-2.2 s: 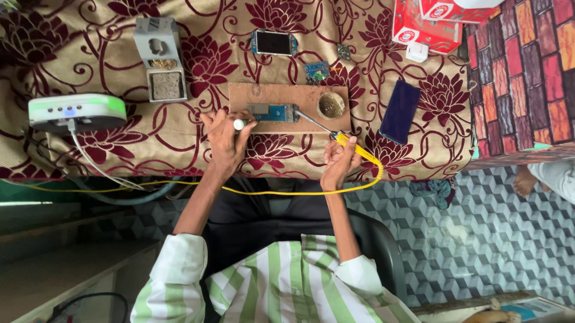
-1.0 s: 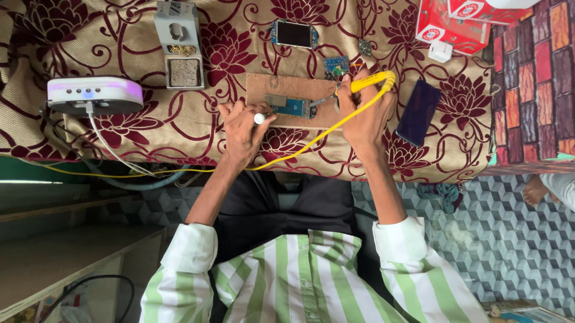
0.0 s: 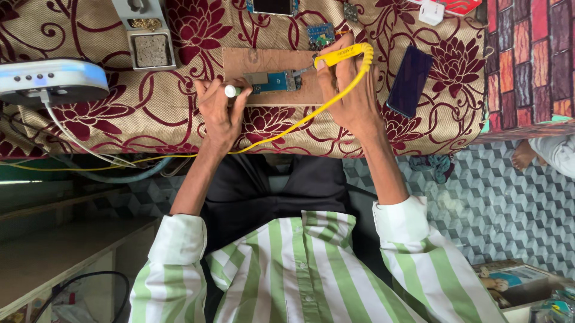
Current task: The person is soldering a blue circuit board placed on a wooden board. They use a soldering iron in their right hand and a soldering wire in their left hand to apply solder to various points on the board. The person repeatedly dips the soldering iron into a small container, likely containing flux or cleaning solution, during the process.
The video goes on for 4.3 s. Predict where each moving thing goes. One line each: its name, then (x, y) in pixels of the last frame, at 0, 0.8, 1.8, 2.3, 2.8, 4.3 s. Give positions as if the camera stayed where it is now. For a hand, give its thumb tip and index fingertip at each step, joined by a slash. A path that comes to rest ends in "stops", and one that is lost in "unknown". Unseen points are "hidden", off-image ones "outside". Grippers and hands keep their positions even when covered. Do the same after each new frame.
yellow soldering iron: (331, 59) (329, 43) (395, 109) (367, 105) (370, 108) (352, 99)
right hand: (321, 64)/(328, 55) (314, 45)/(334, 33) (402, 110)/(402, 106) (371, 105)/(369, 104) (370, 120)/(379, 105) (365, 94)/(358, 105)

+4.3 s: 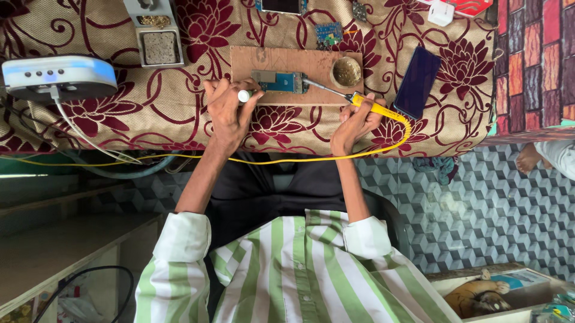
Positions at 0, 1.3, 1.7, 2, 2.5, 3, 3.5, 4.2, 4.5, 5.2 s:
yellow soldering iron: (360, 101) (340, 52) (345, 52) (345, 48) (342, 56) (413, 120) (377, 112) (374, 113) (383, 119) (355, 129)
right hand: (374, 96)/(366, 107) (323, 46)/(340, 49) (326, 47)/(341, 58) (328, 46)/(338, 47) (325, 54)/(336, 61) (422, 124)/(419, 115) (376, 114)/(377, 107) (374, 114)/(376, 106) (386, 124)/(387, 113) (370, 126)/(355, 124)

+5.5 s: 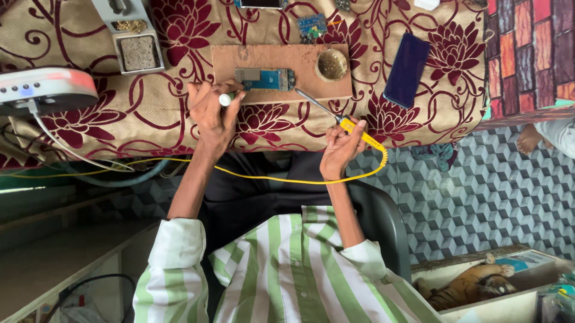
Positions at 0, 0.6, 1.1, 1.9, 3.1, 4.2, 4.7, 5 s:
yellow soldering iron: (349, 127) (342, 128) (345, 126) (345, 104) (345, 104) (336, 100) (351, 96) (343, 99)
green screwdriver with white cap: (228, 98) (230, 100) (229, 100) (226, 101) (212, 88) (233, 83) (227, 82) (227, 83)
left hand: (245, 90)/(232, 92) (246, 93)/(233, 92) (244, 94)/(235, 91) (233, 98)/(230, 98) (215, 86)/(219, 84) (235, 82)/(238, 87) (229, 85)/(236, 80) (229, 84)/(236, 84)
right hand: (365, 123)/(349, 120) (358, 127)/(344, 121) (360, 124)/(343, 120) (360, 93)/(348, 103) (361, 96)/(344, 101) (345, 91)/(339, 102) (368, 88)/(352, 92) (359, 93)/(342, 97)

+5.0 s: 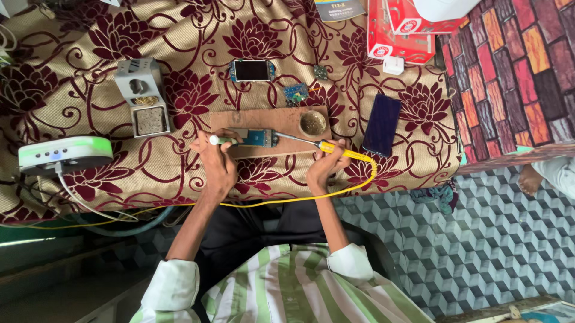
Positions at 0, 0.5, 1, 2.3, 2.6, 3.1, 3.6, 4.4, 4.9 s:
yellow soldering iron: (328, 147) (325, 148) (318, 142) (315, 137) (319, 144) (320, 152) (325, 154) (321, 162) (327, 151)
green screwdriver with white cap: (223, 140) (226, 140) (224, 141) (235, 135) (233, 136) (232, 138) (232, 136) (209, 140) (200, 144)
left hand: (225, 141)/(230, 141) (225, 147)/(230, 141) (224, 149)/(232, 138) (234, 145)/(241, 136) (230, 145)/(237, 136) (228, 139)/(237, 136) (232, 142)/(240, 134) (209, 140)/(211, 136) (199, 146)/(205, 139)
right hand: (341, 142)/(328, 146) (337, 140)/(327, 146) (327, 132)/(321, 144) (321, 125)/(323, 141) (327, 134)/(326, 142) (326, 146)/(331, 151) (333, 146)/(327, 152) (333, 154)/(324, 160) (350, 148)/(332, 151)

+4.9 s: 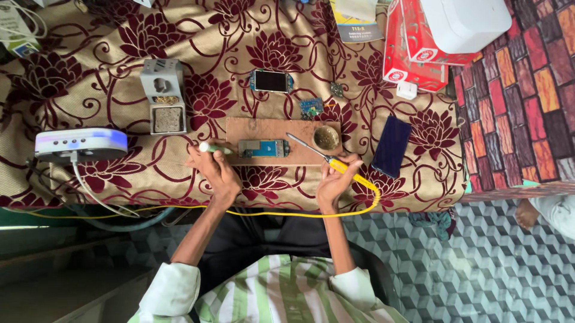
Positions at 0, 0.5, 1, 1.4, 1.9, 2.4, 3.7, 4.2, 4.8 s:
yellow soldering iron: (338, 165) (345, 168) (345, 167) (339, 168) (335, 169) (325, 151) (330, 156) (327, 164) (330, 166)
green screwdriver with white cap: (217, 149) (222, 153) (222, 150) (230, 152) (229, 152) (228, 150) (221, 146) stops
left hand: (216, 151)/(221, 144) (225, 156)/(232, 153) (223, 153)/(230, 149) (231, 153)/(237, 152) (232, 151)/(239, 151) (230, 152)/(233, 148) (223, 146)/(229, 144) stops
right hand: (362, 165)/(342, 165) (369, 171)/(347, 168) (371, 170)/(350, 167) (357, 159)/(341, 167) (349, 157)/(341, 166) (322, 137)/(324, 140) (321, 149)/(332, 157) (315, 171)/(324, 160) (322, 159)/(326, 169)

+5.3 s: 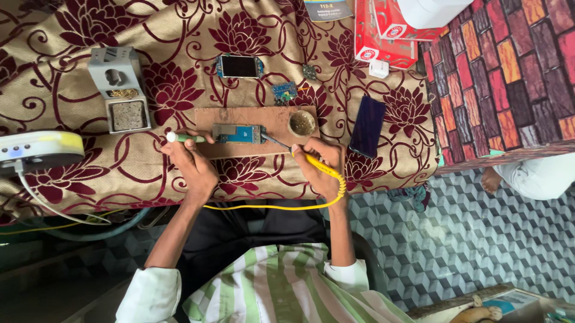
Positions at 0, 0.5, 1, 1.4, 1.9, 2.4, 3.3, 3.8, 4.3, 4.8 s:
yellow soldering iron: (304, 155) (308, 158) (354, 179) (331, 164) (335, 163) (337, 162) (368, 167) (317, 177) (322, 160) (319, 161)
green screwdriver with white cap: (186, 138) (184, 135) (184, 146) (186, 143) (186, 141) (187, 140) (252, 205) (204, 136) (195, 141) (198, 138)
left hand: (189, 138)/(198, 138) (187, 136)/(195, 136) (184, 149)/(189, 139) (186, 145)/(193, 139) (185, 142)/(195, 138) (187, 140)/(194, 136) (258, 204)/(257, 195) (204, 136)/(206, 135) (196, 143)/(199, 134) (198, 138)/(202, 133)
right hand: (294, 146)/(305, 157) (297, 150)/(307, 157) (347, 182)/(358, 176) (325, 167)/(335, 159) (327, 159)/(333, 154) (331, 161)/(335, 156) (359, 172)/(376, 165) (319, 182)/(318, 172) (331, 155)/(322, 156) (326, 156)/(317, 160)

